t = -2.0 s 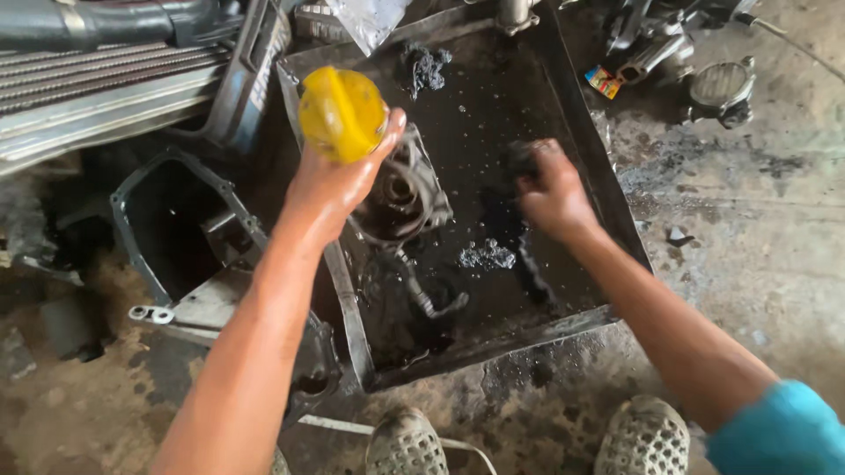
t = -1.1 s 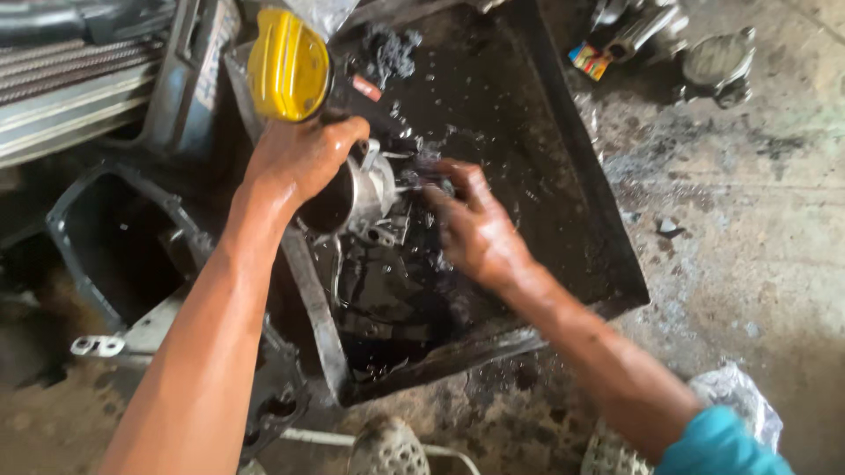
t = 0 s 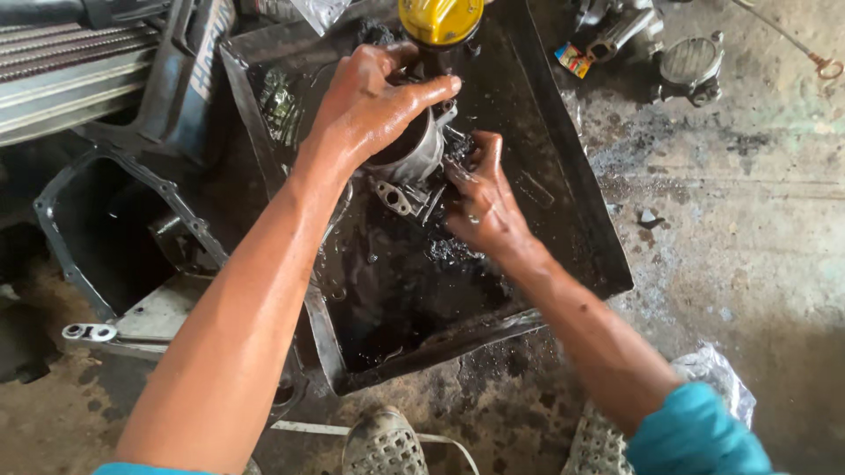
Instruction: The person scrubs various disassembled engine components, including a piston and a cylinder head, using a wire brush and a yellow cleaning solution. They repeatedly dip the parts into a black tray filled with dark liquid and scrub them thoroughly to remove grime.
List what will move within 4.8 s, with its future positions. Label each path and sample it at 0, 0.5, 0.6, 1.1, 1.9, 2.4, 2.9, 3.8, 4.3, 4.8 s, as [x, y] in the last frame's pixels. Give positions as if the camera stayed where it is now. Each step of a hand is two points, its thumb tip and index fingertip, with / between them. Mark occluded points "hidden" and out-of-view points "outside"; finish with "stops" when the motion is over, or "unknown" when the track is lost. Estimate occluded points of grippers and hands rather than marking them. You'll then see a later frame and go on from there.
metal oil filter housing with yellow cap: [416, 132] [419, 138] [424, 135] [421, 136] [436, 145] [435, 150] [428, 157] [424, 158] stops
dark steel wool scrubber: [458, 165] [468, 205] [466, 210] [486, 196] stops
small flat metal scraper blade: [535, 189] [535, 189] [535, 189] [502, 194] [437, 205] [432, 210] hidden hidden hidden hidden
left hand: [450, 91]/[419, 59] [465, 96]/[432, 59] [464, 94]/[428, 59] [461, 75]/[433, 69] [474, 86]/[420, 57] [472, 89]/[435, 73] [463, 95]/[436, 93] [461, 101]/[434, 91] [458, 94]/[435, 80] [457, 122]/[432, 112]
right hand: [457, 211]/[443, 165] [472, 233]/[463, 203] [465, 234]/[456, 209] [507, 212]/[510, 201] [452, 217]/[442, 198] [447, 214]/[440, 204] [460, 203]/[451, 186] [441, 218]/[435, 212] [471, 194]/[466, 181] [450, 194]/[459, 194]

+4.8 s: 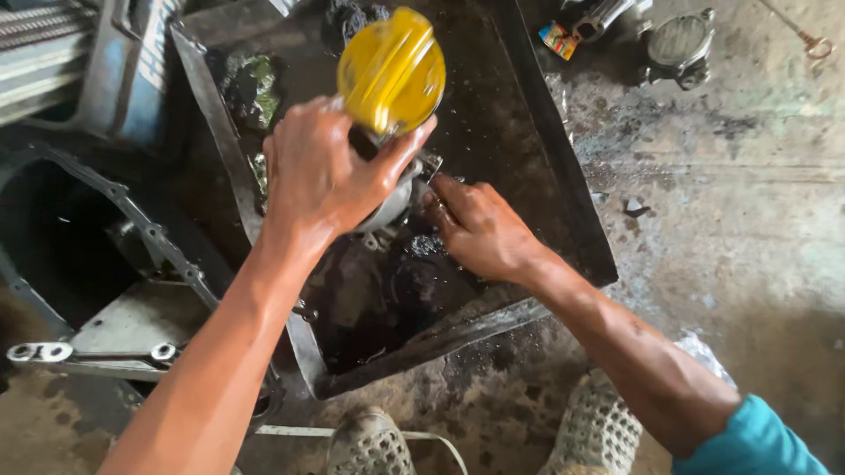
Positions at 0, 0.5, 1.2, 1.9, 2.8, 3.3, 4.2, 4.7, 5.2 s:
metal oil filter housing with yellow cap: [389, 165] [375, 186] [363, 191] [372, 171] [378, 173] [371, 168] [375, 174] stops
small flat metal scraper blade: hidden hidden hidden hidden hidden [477, 180] [445, 190] [427, 195] [427, 191]
left hand: [429, 129]/[400, 113] [411, 148]/[377, 152] [401, 158]/[370, 148] [411, 143]/[386, 111] [418, 149]/[395, 126] [412, 133]/[388, 117] [416, 143]/[394, 118] [415, 145]/[388, 114] [415, 149]/[388, 123]
right hand: [425, 200]/[436, 197] [428, 207]/[436, 206] [425, 226]/[425, 216] [431, 202]/[438, 205] [436, 207]/[447, 207] [482, 180]/[483, 175] [432, 197]/[443, 193] [427, 205]/[446, 207] [435, 204]/[435, 203]

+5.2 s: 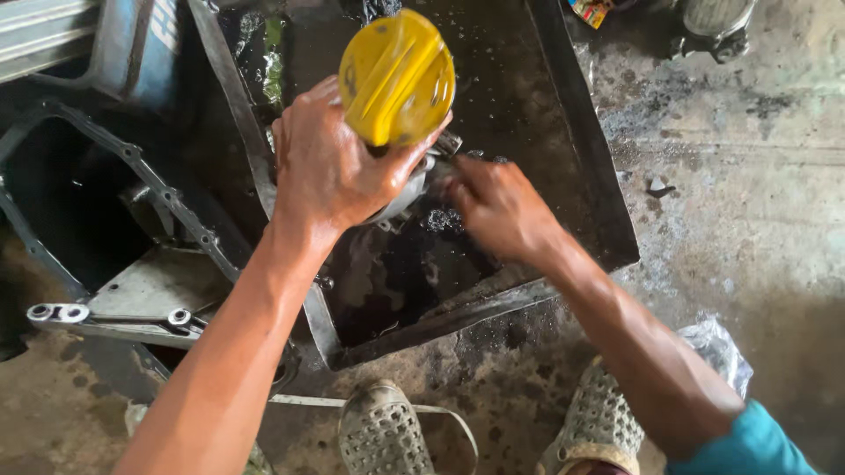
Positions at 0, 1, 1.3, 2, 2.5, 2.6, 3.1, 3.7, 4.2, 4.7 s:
metal oil filter housing with yellow cap: [399, 152] [404, 138] [404, 141] [406, 137] [419, 125] [422, 109] [440, 99] [424, 118] [418, 121] [426, 121]
left hand: [440, 128]/[410, 100] [448, 72]/[415, 43] [446, 76]/[419, 62] [453, 76]/[416, 49] [468, 51]/[410, 18] [478, 29]/[419, 35] [481, 24]/[449, 43] [483, 34]/outside [469, 49]/[400, 2] [473, 54]/[405, 44]
right hand: [453, 185]/[453, 185] [431, 204]/[440, 194] [441, 188]/[449, 187] [442, 191]/[443, 185] [453, 172]/[456, 170] [454, 162]/[457, 160] [460, 163]/[461, 156] [444, 185]/[454, 181] [446, 183]/[460, 179] [446, 190]/[466, 189]

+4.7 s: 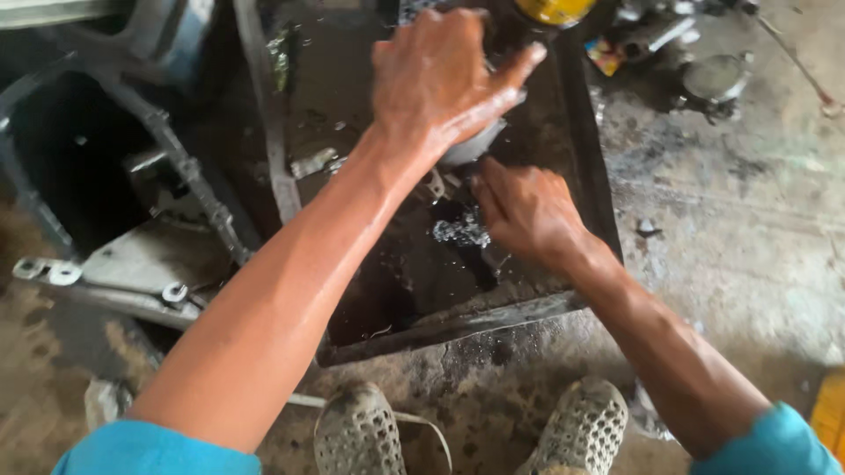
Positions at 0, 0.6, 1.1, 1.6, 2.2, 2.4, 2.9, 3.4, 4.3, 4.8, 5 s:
metal oil filter housing with yellow cap: [478, 116] [476, 123] [466, 119] [471, 116] [478, 113] [481, 107] [476, 113] [481, 100] [464, 106] [455, 99] [453, 90]
small flat metal scraper blade: hidden hidden hidden hidden hidden [483, 150] [474, 168] [484, 152] [502, 120] [499, 114] [488, 117]
left hand: [537, 62]/[469, 47] [534, 64]/[477, 19] [525, 55]/[480, 13] unknown
right hand: [479, 184]/[496, 187] [478, 179]/[486, 174] [514, 144]/[522, 146] [498, 150]/[505, 143] [489, 157]/[499, 174] [482, 155]/[482, 185] [487, 159]/[501, 186] [495, 155]/[505, 154] [513, 174]/[506, 124] [504, 164]/[501, 117] [497, 168]/[488, 116]

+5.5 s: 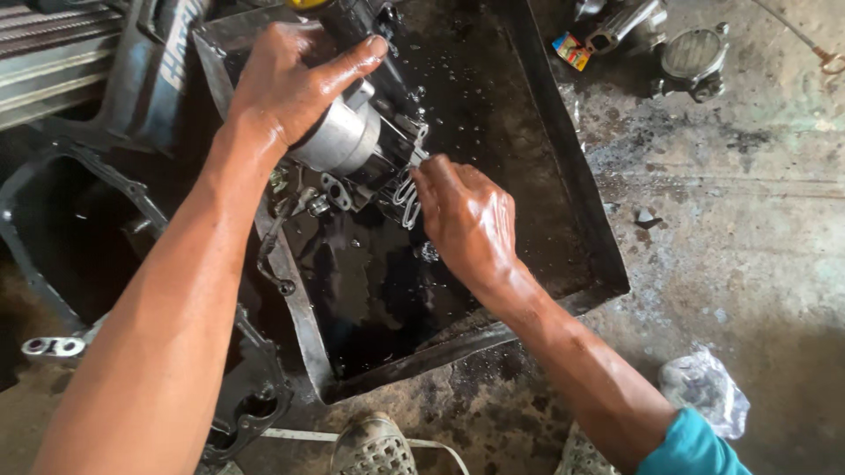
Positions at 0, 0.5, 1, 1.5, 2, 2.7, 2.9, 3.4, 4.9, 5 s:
metal oil filter housing with yellow cap: [350, 119] [342, 124] [349, 125] [349, 121] [335, 115] [334, 123] [337, 118] [340, 118] [333, 130] [336, 126]
left hand: [379, 56]/[368, 67] [377, 68]/[368, 74] [383, 71]/[367, 89] [375, 66]/[361, 80] [363, 51]/[360, 63] [360, 55]/[354, 69] [362, 52]/[358, 64] [368, 53]/[362, 65] [369, 56]/[357, 74] [371, 60]/[358, 76]
right hand: [419, 173]/[430, 166] [410, 174]/[416, 162] [394, 164]/[403, 164] [398, 167]/[404, 162] [404, 172]/[383, 139] [404, 166]/[401, 158] [398, 172]/[399, 160] [397, 162]/[397, 150] [399, 165]/[400, 158] [392, 171]/[393, 162]

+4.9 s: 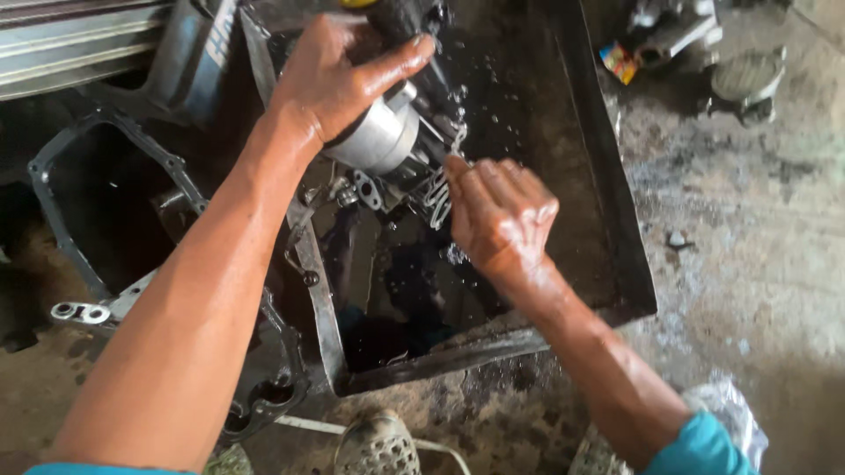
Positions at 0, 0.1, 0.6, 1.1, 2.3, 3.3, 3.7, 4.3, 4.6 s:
metal oil filter housing with yellow cap: [385, 119] [389, 115] [386, 119] [376, 113] [372, 120] [385, 120] [399, 116] [406, 125] [419, 110]
dark steel wool scrubber: hidden hidden hidden hidden [503, 197] [428, 177] [450, 187] [504, 186] [471, 212]
left hand: [434, 46]/[416, 63] [436, 50]/[417, 65] [432, 52]/[415, 66] [423, 47]/[409, 60] [400, 35]/[377, 60] [436, 66]/[411, 75] [453, 68]/[414, 64] [452, 36]/[403, 26] [455, 34]/[411, 37]
right hand: [449, 161]/[452, 154] [441, 166]/[443, 157] [443, 167]/[447, 158] [443, 156]/[446, 151] [545, 179]/[569, 142] [432, 208]/[414, 166] [449, 210]/[432, 167] [498, 207]/[495, 175] [486, 218]/[477, 191]

